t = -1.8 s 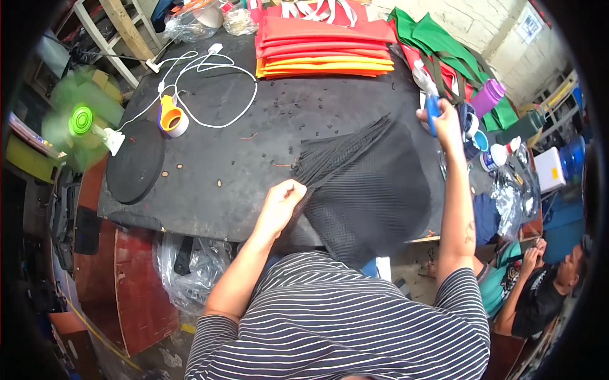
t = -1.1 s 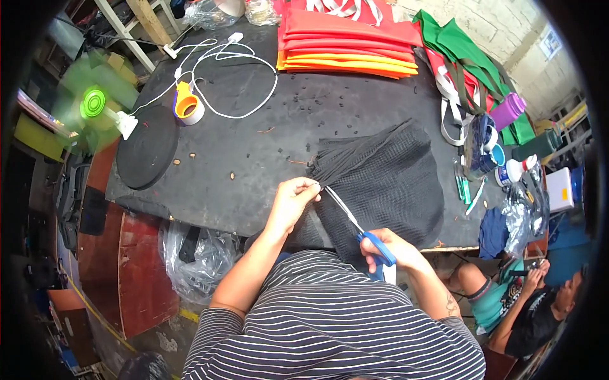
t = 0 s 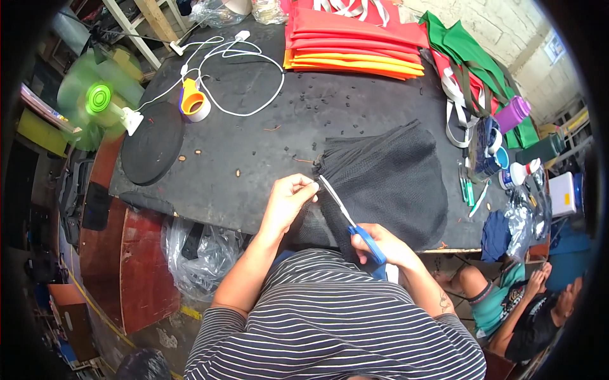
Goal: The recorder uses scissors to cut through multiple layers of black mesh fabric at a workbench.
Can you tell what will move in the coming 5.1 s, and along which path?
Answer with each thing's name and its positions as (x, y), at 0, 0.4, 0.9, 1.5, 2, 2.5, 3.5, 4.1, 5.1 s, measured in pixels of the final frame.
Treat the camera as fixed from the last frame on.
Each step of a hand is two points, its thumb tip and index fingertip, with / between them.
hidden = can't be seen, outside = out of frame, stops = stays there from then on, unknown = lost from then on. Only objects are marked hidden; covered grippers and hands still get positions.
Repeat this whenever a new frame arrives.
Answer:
blue-handled scissors: (354, 226) (371, 185) (354, 117) (420, 67) (440, 132) (418, 166) (411, 180) (406, 176) (467, 134)
black mesh fabric: (383, 188) (380, 188) (341, 191) (353, 158) (375, 191) (372, 196) (375, 197) (373, 193) (386, 206)
left hand: (316, 186)/(319, 187) (322, 191)/(315, 183) (311, 172)/(298, 153) (305, 178)/(308, 145) (289, 197)/(301, 185) (338, 190)/(345, 173) (383, 148)/(374, 139) (373, 145)/(377, 140) (389, 177)/(390, 155)
right hand: (349, 238)/(358, 247) (345, 215)/(354, 204) (325, 153)/(338, 134) (396, 84)/(408, 69) (419, 142)/(426, 140) (401, 185)/(413, 173) (399, 212)/(424, 187) (393, 207)/(419, 185) (429, 155)/(439, 147)

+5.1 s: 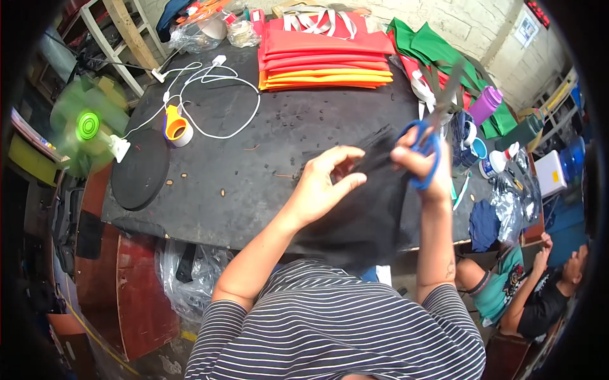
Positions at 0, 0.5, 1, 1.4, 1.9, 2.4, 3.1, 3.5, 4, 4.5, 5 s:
blue-handled scissors: (431, 128) (535, 108) (424, 134) (345, 241) (336, 236) (330, 232) (330, 236) (330, 237) (344, 168) (484, 57) (482, 98)
black mesh fabric: (362, 207) (382, 201) (363, 198) (360, 193) (357, 194) (357, 194) (357, 194) (356, 195) (342, 227) (370, 189) (365, 180)
left hand: (362, 180)/(360, 160) (342, 242)/(346, 244) (297, 194)/(301, 205) (296, 200)/(299, 206) (292, 202)/(297, 205) (291, 202)/(295, 207) (290, 202)/(293, 206) (291, 201)/(292, 207) (324, 172)/(323, 171) (327, 212)/(332, 208) (310, 194)/(330, 177)
right hand: (396, 154)/(406, 145) (517, 121)/(515, 106) (409, 134)/(420, 143) (341, 248)/(348, 260) (335, 243)/(343, 257) (328, 238)/(336, 251) (323, 256)/(338, 253) (327, 253)/(334, 255) (310, 208)/(316, 178) (455, 57)/(460, 50) (474, 111)/(477, 102)

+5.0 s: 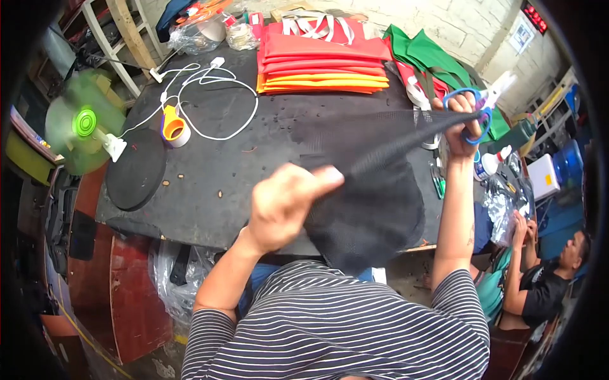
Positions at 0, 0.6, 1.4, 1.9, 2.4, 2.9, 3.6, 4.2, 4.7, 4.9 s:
blue-handled scissors: (479, 104) (446, 143) (433, 153) (396, 180) (395, 182) (346, 248) (334, 240) (335, 235) (338, 156) (337, 125)
black mesh fabric: (366, 180) (369, 201) (364, 204) (350, 207) (352, 204) (358, 197) (356, 195) (357, 193) (335, 217) (322, 202)
left hand: (314, 193)/(335, 177) (313, 198)/(310, 187) (309, 214)/(306, 209) (297, 211)/(300, 228) (307, 226)/(304, 223) (298, 210)/(296, 208) (300, 217)/(299, 214) (297, 209)/(292, 207) (308, 156)/(309, 156) (286, 123)/(287, 124)
right hand: (471, 117)/(474, 108) (434, 161)/(436, 152) (424, 158)/(430, 154) (388, 182)/(387, 185) (382, 187)/(386, 184) (350, 251)/(350, 270) (333, 243)/(338, 260) (331, 247)/(340, 259) (305, 199)/(314, 170) (312, 163)/(320, 143)

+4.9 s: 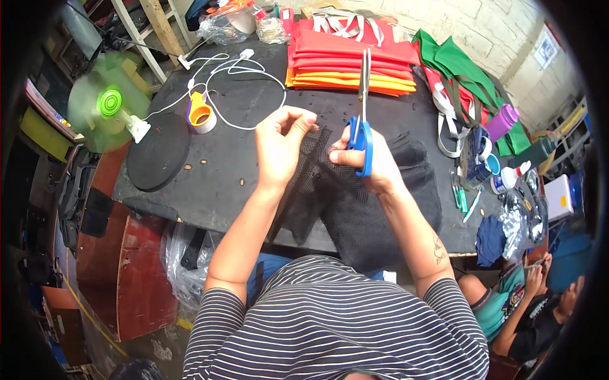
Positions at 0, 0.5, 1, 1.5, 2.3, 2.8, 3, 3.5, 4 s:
blue-handled scissors: (363, 123) (375, 102) (369, 102) (353, 130) (343, 172) (375, 147) (403, 94) (532, 100) (427, 164)
black mesh fabric: (343, 198) (359, 191) (354, 186) (339, 199) (331, 204) (344, 210) (354, 197) (388, 193) (375, 202)
left hand: (313, 118)/(314, 119) (345, 200)/(351, 199) (332, 167)/(328, 151) (293, 145)/(278, 136) (297, 148)/(304, 140) (330, 155)/(334, 146) (346, 159)/(341, 134) (309, 218)/(315, 225) (312, 195)/(309, 196)
right hand: (336, 158)/(345, 140) (359, 131)/(360, 116) (350, 109)/(349, 107) (339, 146)/(353, 142) (335, 200)/(361, 184) (341, 172)/(353, 159) (372, 121)/(382, 112) (509, 105)/(512, 99) (415, 164)/(418, 165)

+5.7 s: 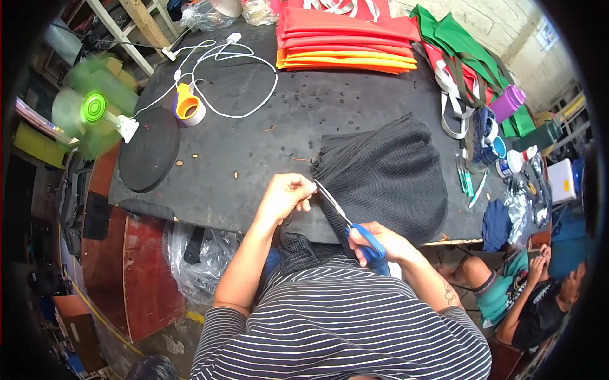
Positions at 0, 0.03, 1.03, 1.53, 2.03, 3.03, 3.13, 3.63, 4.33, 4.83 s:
blue-handled scissors: (350, 224) (350, 224) (362, 202) (358, 155) (381, 144) (353, 186) (354, 186) (348, 185) (369, 162) (545, 108)
black mesh fabric: (379, 185) (379, 185) (375, 186) (383, 187) (360, 208) (340, 200) (341, 199) (336, 200) (349, 213) (419, 194)
left hand: (314, 186)/(313, 190) (314, 186)/(314, 190) (296, 173)/(308, 175) (328, 199)/(315, 141) (322, 177)/(331, 191) (306, 154)/(309, 151) (313, 158)/(312, 153) (304, 153)/(310, 153) (327, 159)/(328, 149) (355, 231)/(356, 206)
right hand: (349, 233)/(354, 249) (348, 232)/(353, 248) (355, 213)/(360, 221) (327, 181)/(338, 164) (349, 173)/(356, 152) (343, 220)/(371, 200) (343, 221)/(370, 201) (340, 218)/(369, 197) (340, 196)/(355, 175) (531, 123)/(524, 98)

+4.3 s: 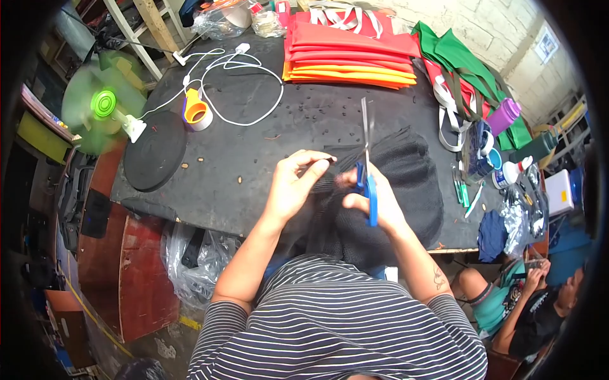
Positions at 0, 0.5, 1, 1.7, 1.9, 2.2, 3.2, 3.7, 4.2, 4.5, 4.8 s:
blue-handled scissors: (367, 169) (531, 113) (478, 120) (353, 234) (351, 231) (347, 226) (343, 210) (345, 210) (408, 119) (469, 88) (477, 97)
black mesh fabric: (347, 217) (413, 197) (381, 197) (377, 190) (378, 191) (378, 191) (365, 190) (366, 191) (364, 199) (387, 190) (384, 193)
left hand: (327, 166)/(329, 157) (353, 234)/(354, 211) (315, 203)/(314, 205) (310, 187)/(314, 200) (312, 189)/(315, 203) (314, 190)/(317, 205) (304, 178)/(312, 188) (309, 178)/(315, 187) (345, 173)/(320, 138) (320, 196)/(313, 169) (304, 189)/(299, 190)
right hand: (340, 200)/(353, 181) (518, 128)/(512, 105) (455, 136)/(462, 130) (350, 241)/(354, 255) (345, 237)/(351, 252) (340, 234)/(347, 245) (336, 242)/(359, 222) (337, 229)/(358, 220) (375, 143)/(382, 136) (445, 104)/(448, 93) (464, 118)/(464, 114)

